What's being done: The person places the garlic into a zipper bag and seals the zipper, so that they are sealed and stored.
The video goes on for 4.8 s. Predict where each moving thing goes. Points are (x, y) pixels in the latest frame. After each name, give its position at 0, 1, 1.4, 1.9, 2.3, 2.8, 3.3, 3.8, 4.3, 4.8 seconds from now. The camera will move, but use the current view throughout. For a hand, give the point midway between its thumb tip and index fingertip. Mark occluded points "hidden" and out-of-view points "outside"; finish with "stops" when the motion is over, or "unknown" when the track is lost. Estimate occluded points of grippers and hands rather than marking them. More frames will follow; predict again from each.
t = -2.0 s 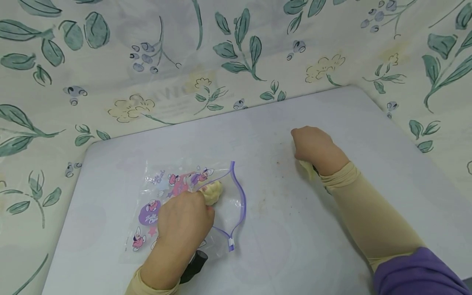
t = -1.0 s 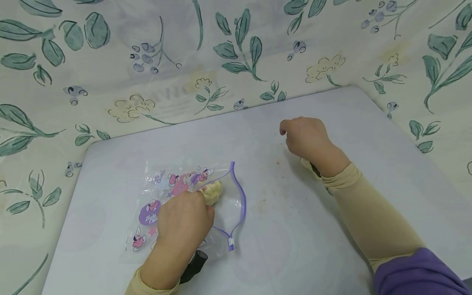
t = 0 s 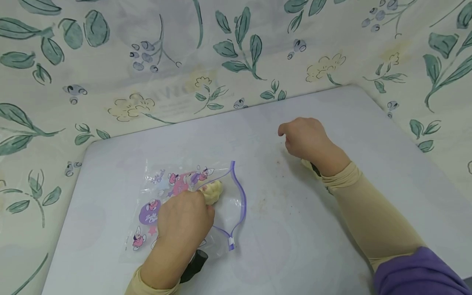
pale garlic bulb with pointed stem: (308, 165) (308, 165) (308, 165) (308, 167) (299, 154) (296, 148) (293, 147) (290, 147) (285, 147) (278, 145)
right hand: (273, 136) (278, 139) (277, 150) (284, 153) (282, 142) (289, 152) (282, 150) (278, 150) (272, 149) (264, 147)

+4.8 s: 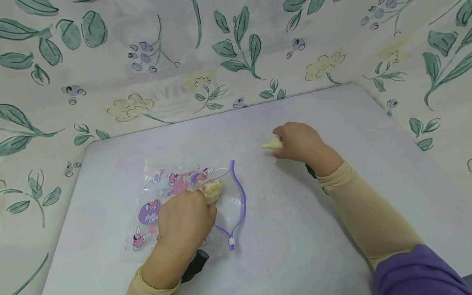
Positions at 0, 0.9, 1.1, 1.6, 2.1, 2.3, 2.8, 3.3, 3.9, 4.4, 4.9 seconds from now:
pale garlic bulb with pointed stem: (277, 144) (269, 143) (267, 143) (263, 147) (259, 152) (257, 154) (253, 160) (251, 163) (249, 166) (248, 169) (247, 169)
right hand: (264, 146) (253, 140) (252, 141) (248, 145) (243, 150) (242, 153) (236, 160) (234, 163) (232, 166) stops

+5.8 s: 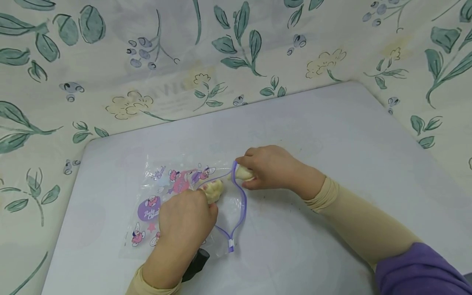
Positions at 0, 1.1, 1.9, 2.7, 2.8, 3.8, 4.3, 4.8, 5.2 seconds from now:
clear printed zipper bag with purple zip: (186, 206) (188, 207) (187, 207) (187, 206) (187, 206) (187, 206) (189, 205) (200, 199) (205, 196)
pale garlic bulb with pointed stem: (246, 172) (247, 184) (241, 202) (228, 213) (227, 212) (220, 202) (220, 202) (230, 207) (230, 209)
pale garlic bulb: (213, 190) (213, 190) (213, 190) (213, 190) (213, 190) (213, 190) (213, 190) (222, 190) (226, 187)
left hand: (195, 207) (196, 208) (195, 209) (197, 209) (197, 209) (198, 210) (200, 207) (206, 203) (208, 206)
right hand: (230, 174) (232, 187) (231, 204) (214, 216) (214, 216) (216, 207) (219, 213) (228, 188) (233, 178)

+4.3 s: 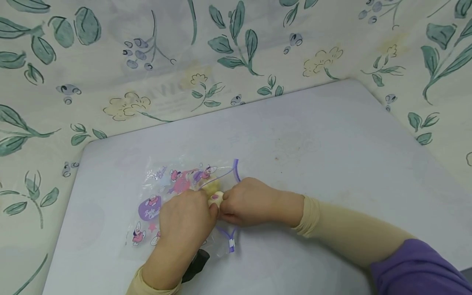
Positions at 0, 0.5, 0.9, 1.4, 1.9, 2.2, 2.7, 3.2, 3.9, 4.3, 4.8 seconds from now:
clear printed zipper bag with purple zip: (187, 205) (197, 199) (203, 196) (209, 192) (217, 186) (224, 182) (226, 179) (229, 178) (230, 177) (236, 175) (232, 174)
pale garlic bulb with pointed stem: (218, 202) (228, 207) (228, 208) (226, 210) (232, 209) (240, 201) (236, 203) (238, 204) (243, 201) (243, 198) (240, 199)
pale garlic bulb: (212, 188) (219, 190) (224, 187) (229, 190) (237, 187) (246, 181) (248, 184) (250, 180) (250, 177) stops
left hand: (198, 207) (203, 203) (206, 205) (209, 201) (225, 211) (210, 228) (194, 234) (186, 228) (183, 228) (184, 228) (178, 232)
right hand: (217, 213) (225, 188) (231, 177) (247, 186) (257, 181) (266, 179) (262, 194) (267, 189) (264, 201) (206, 230) (196, 227)

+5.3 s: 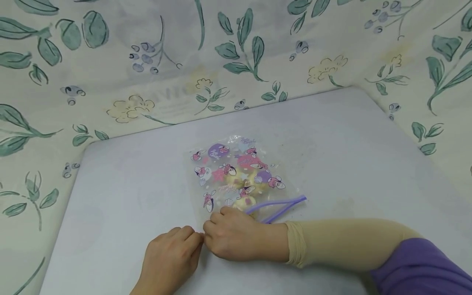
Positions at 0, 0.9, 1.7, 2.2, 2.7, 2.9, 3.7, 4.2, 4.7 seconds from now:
clear printed zipper bag with purple zip: (237, 180) (238, 179) (238, 175) (233, 173) (231, 170) (231, 168) (226, 164) (227, 164) hidden
pale garlic bulb with pointed stem: (245, 204) (247, 201) (247, 195) (245, 193) (236, 189) (232, 186) (231, 179) (232, 177) hidden
left hand: (186, 239) (184, 239) (184, 238) (186, 238) (196, 225) (196, 222) (206, 227) unknown
right hand: (201, 233) (223, 224) (247, 210) (257, 204) (243, 205) (233, 205) (249, 202) (270, 196) unknown

